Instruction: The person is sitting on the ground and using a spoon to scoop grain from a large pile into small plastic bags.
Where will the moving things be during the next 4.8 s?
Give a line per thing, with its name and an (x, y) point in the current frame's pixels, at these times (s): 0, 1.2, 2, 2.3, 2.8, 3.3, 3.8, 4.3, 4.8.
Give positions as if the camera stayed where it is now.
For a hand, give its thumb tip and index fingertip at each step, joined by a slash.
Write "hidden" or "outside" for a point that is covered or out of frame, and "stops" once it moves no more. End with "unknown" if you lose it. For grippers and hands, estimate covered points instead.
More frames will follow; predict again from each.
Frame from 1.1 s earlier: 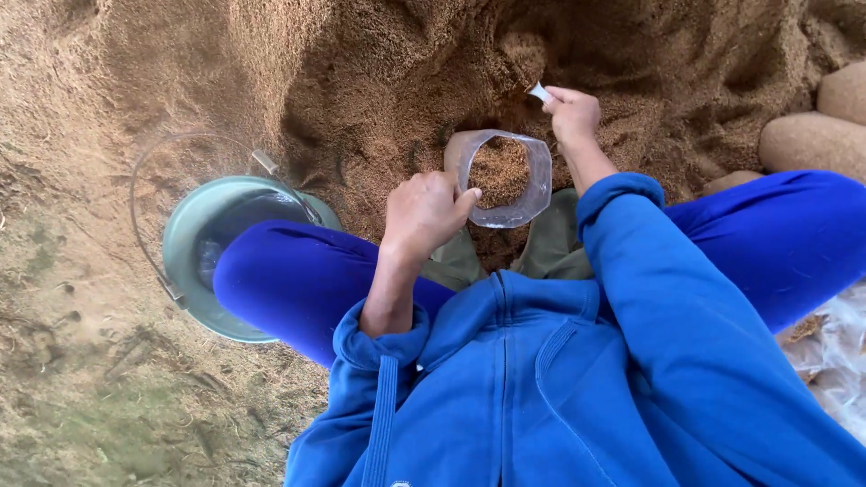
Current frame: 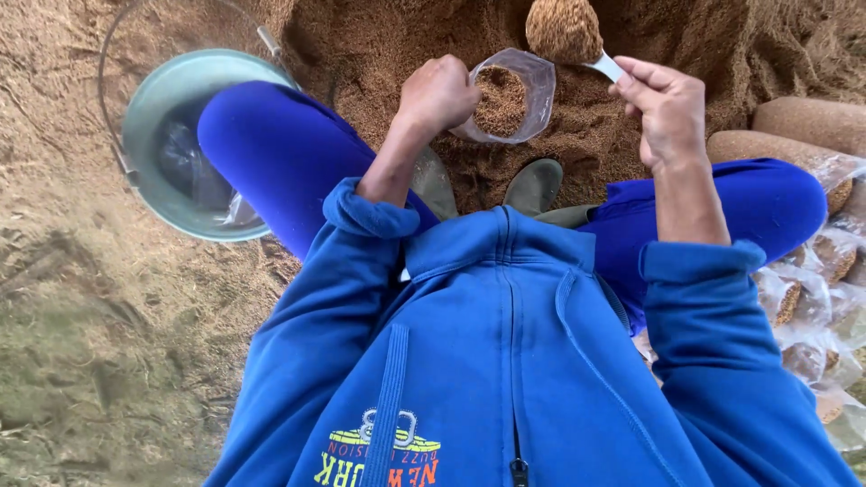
white plastic spoon: (579, 43) (518, 81) (576, 103) (618, 45) (576, 83) (539, 36) (570, 17) (603, 51) (564, 93)
clear plastic bag of grain: (506, 97) (510, 97) (517, 121) (516, 125) (517, 117) (516, 102) (519, 108) stops
left hand: (460, 90)/(458, 109) (467, 113)/(468, 111) (479, 137)/(470, 147) (482, 144)/(473, 152) (493, 120)/(472, 133) (483, 105)/(472, 122) (474, 104)/(475, 122) (480, 95)/(479, 111) (485, 98)/(478, 117)
right hand: (623, 79)/(620, 59) (557, 98)/(562, 103) (620, 127)/(617, 114) (643, 93)/(646, 80) (587, 109)/(590, 99) (552, 58)/(551, 48) (594, 53)/(593, 40) (649, 94)/(641, 76) (603, 128)/(598, 117)

